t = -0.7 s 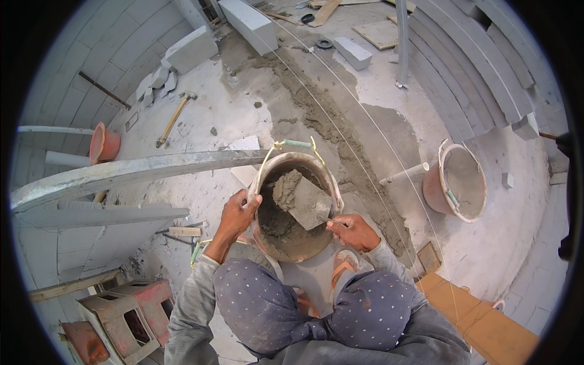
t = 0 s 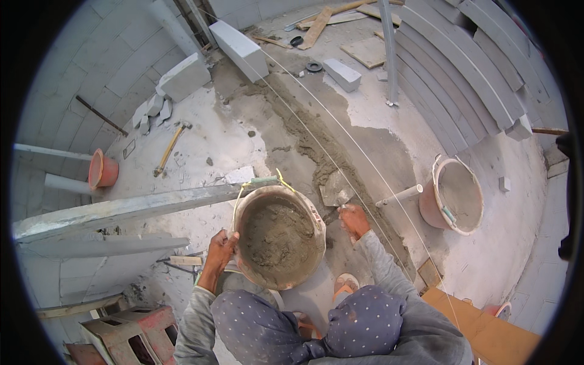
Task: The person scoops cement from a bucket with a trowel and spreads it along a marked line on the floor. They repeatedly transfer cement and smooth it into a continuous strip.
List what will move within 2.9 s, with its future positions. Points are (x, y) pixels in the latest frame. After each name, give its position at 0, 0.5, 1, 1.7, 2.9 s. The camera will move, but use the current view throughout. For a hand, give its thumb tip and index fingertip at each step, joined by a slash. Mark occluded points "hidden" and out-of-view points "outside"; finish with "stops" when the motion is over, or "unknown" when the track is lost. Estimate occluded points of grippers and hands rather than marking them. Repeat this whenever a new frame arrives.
metal trowel: (337, 193) (314, 131) (301, 139) (308, 142) (351, 225)
right hand: (338, 211)/(339, 216) (310, 157)/(315, 152) (304, 144)/(300, 151) (311, 145)/(309, 152) (361, 228)/(348, 238)

